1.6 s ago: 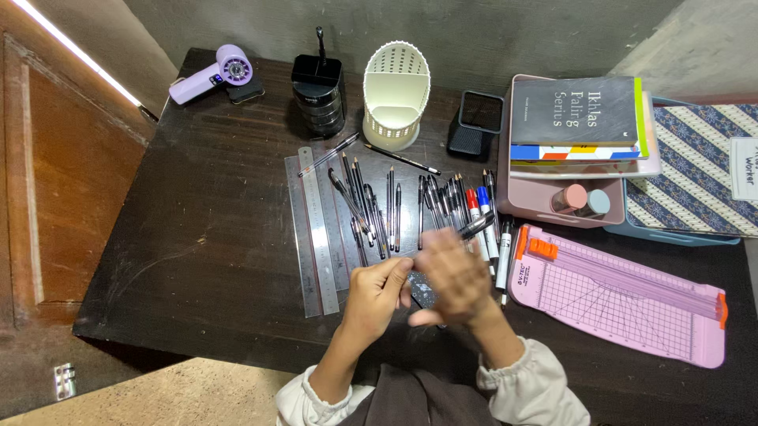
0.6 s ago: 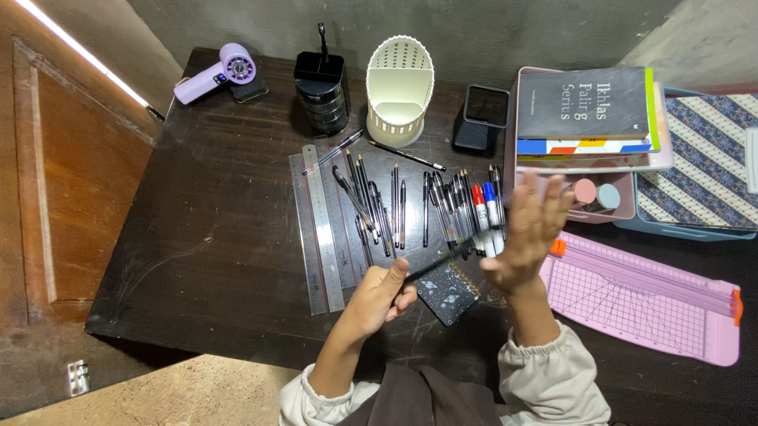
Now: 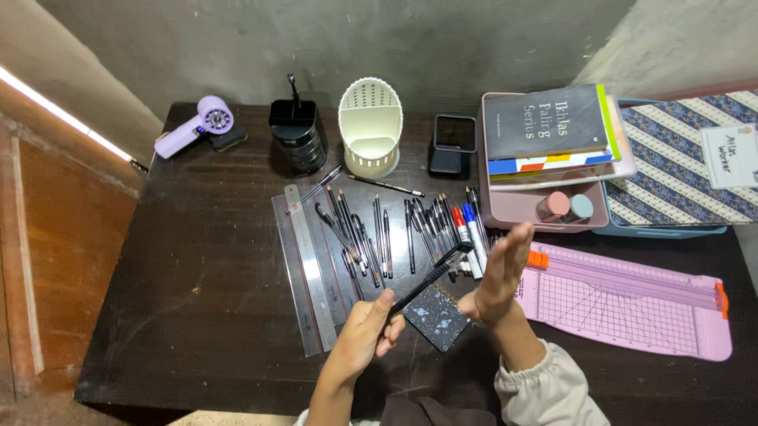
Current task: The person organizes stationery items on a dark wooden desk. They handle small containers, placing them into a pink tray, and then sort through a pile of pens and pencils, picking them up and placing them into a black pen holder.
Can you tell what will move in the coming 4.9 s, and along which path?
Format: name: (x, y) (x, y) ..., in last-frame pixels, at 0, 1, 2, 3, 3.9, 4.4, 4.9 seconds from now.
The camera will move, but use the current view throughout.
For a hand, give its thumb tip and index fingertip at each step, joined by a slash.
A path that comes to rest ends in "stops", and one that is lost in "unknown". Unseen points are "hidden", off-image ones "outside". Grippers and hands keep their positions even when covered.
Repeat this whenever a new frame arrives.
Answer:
black capped pen: (426, 280) (421, 264) (403, 259) (434, 268) (413, 268) (392, 256) (361, 183)
left hand: (384, 291)/(393, 339) (399, 294)/(401, 281) (373, 281)/(367, 267) (303, 252)/(383, 241) (292, 251)/(361, 223) (382, 281)/(374, 236) (353, 205)/(331, 167)
right hand: (460, 310)/(495, 245) (446, 301)/(463, 237) (458, 264)/(464, 209) (452, 239)/(460, 215) (427, 241)/(434, 218) (402, 253)/(398, 230) (370, 179)/(373, 160)

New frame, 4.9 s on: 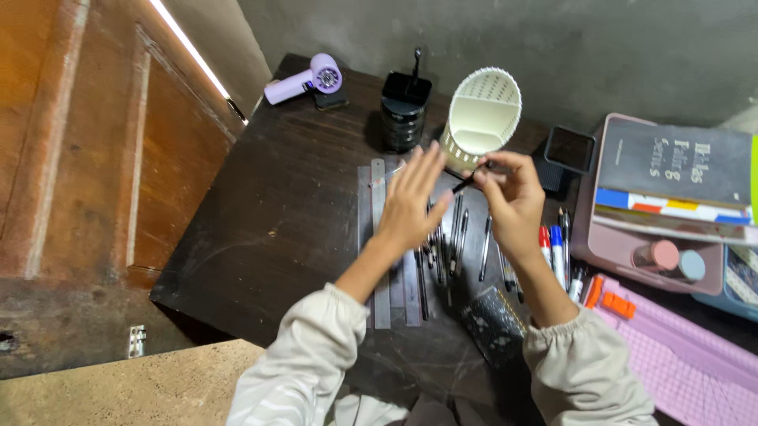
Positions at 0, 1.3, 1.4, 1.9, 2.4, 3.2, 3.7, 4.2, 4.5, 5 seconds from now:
black capped pen: (470, 179) (437, 59) stops
pink paper trimmer: (681, 361) (681, 361) (681, 361) (681, 361) (681, 361) (736, 380) (727, 377) (733, 369) (734, 364) (726, 367)
left hand: (450, 197)/(440, 153) (416, 143)/(418, 100) (419, 143)/(421, 98) (422, 144)/(416, 95) (498, 213)/(512, 172) (624, 358)/(638, 308) (617, 351)/(635, 308) (614, 349)/(634, 306) (611, 349)/(627, 306) (601, 356)/(613, 316)
right hand: (480, 176)/(490, 158) (427, 89)/(460, 45) (428, 103)/(459, 57) (536, 280)/(569, 249) (616, 330)/(664, 327) (614, 363)/(648, 336) (718, 386)/outside (752, 344)/outside (749, 322)/outside (721, 337)/outside

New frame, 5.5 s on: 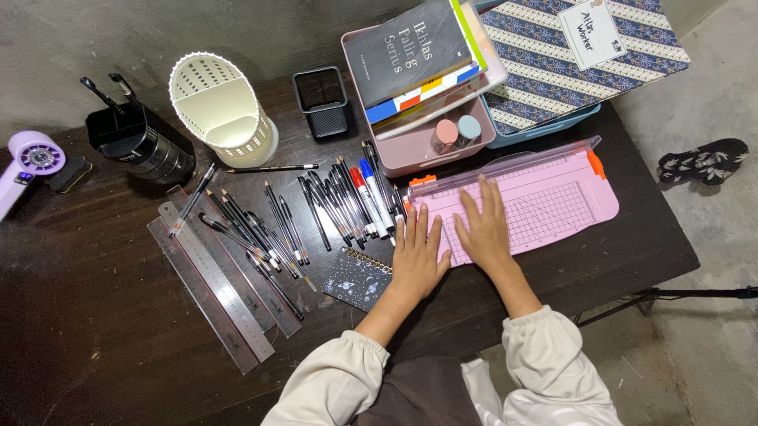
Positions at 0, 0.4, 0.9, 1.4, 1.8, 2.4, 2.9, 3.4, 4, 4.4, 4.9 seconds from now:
pink paper trimmer: (512, 204) (512, 205) (509, 206) (510, 206) (508, 206) (509, 208) (512, 208) (512, 208) (507, 191) (504, 189) (491, 204)
right hand: (454, 215)/(462, 191) (439, 214)/(427, 189) (439, 214)/(432, 189) (442, 210)/(438, 189) (447, 205)/(444, 189) (456, 213)/(458, 200) (454, 218)/(449, 206) (472, 213)/(511, 189) (466, 192)/(504, 172) (463, 192)/(501, 171) (440, 205)/(465, 175)

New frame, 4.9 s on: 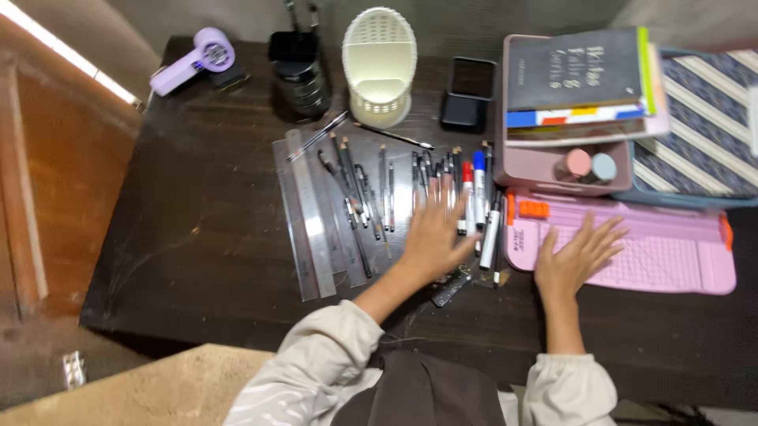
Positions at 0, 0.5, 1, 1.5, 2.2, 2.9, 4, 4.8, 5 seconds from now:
clear pen with black cap: hidden hidden hidden hidden (442, 188) (443, 202) (454, 246) (426, 246) (427, 243)
left hand: (479, 235)/(466, 188) (418, 216)/(407, 186) (420, 215)/(409, 189) (414, 215)/(411, 193) (407, 210)/(405, 194) (396, 208)/(397, 185) (394, 253)/(390, 250) (380, 252)/(398, 251) (381, 249)/(400, 243)
right hand: (552, 225)/(593, 206) (435, 234)/(458, 204) (426, 236)/(437, 207) (431, 235)/(444, 225) (411, 228)/(422, 225) (491, 203)/(492, 203) (532, 228)/(519, 270) (508, 234)/(492, 270) (509, 235)/(493, 271)

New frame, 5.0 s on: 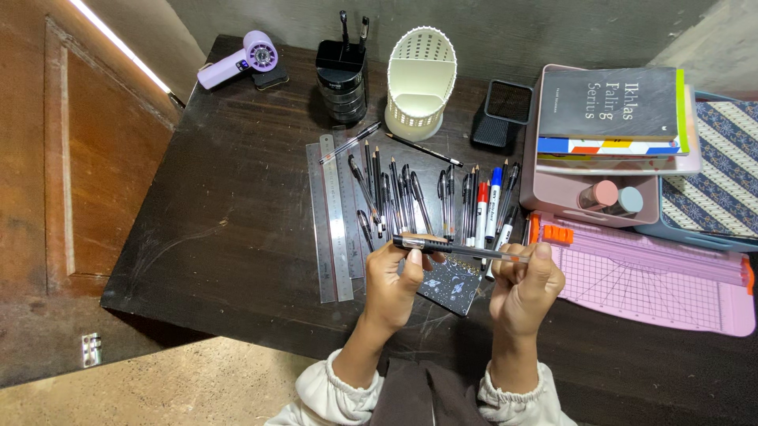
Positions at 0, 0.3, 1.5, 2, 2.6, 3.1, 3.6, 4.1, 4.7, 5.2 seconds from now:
clear pen with black cap: (459, 250) (456, 251) (381, 264) (400, 234) (450, 267) (449, 280) (404, 221) (404, 230) (422, 234) (443, 207)
left hand: (420, 249)/(437, 246) (422, 251)/(431, 259) (309, 242)/(350, 275) (416, 245)/(432, 249) (441, 295)/(446, 302) (430, 301)/(441, 301) (383, 262)/(402, 262) (379, 278)/(397, 277) (400, 269)/(416, 269) (436, 234)/(444, 226)
right hand: (545, 248)/(524, 282) (540, 246)/(522, 282) (429, 267)/(441, 287) (442, 260)/(437, 279) (460, 299)/(454, 221) (460, 312)/(457, 226) (587, 318)/(576, 246) (623, 264)/(639, 199) (543, 294)/(589, 247) (488, 248)/(548, 214)

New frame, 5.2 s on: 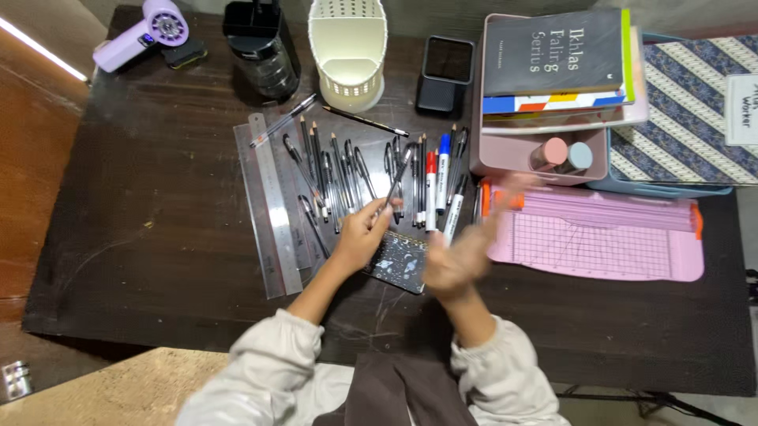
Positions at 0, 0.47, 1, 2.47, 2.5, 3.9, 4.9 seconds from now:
clear pen with black cap: (396, 181) (405, 182) (391, 174) (386, 183) (386, 184) (382, 189) (394, 184)
left hand: (389, 213)/(397, 202) (396, 214)/(401, 208) (378, 201)/(383, 207) (354, 196)/(363, 210) (355, 196)/(362, 213) (357, 195)/(373, 211) (367, 200)/(372, 193)
right hand: (437, 227)/(494, 186) (385, 223)/(404, 178) (395, 199)/(408, 150) (352, 235)/(357, 195) (353, 234)/(358, 195) (383, 208)/(394, 174) (357, 230)/(368, 187)

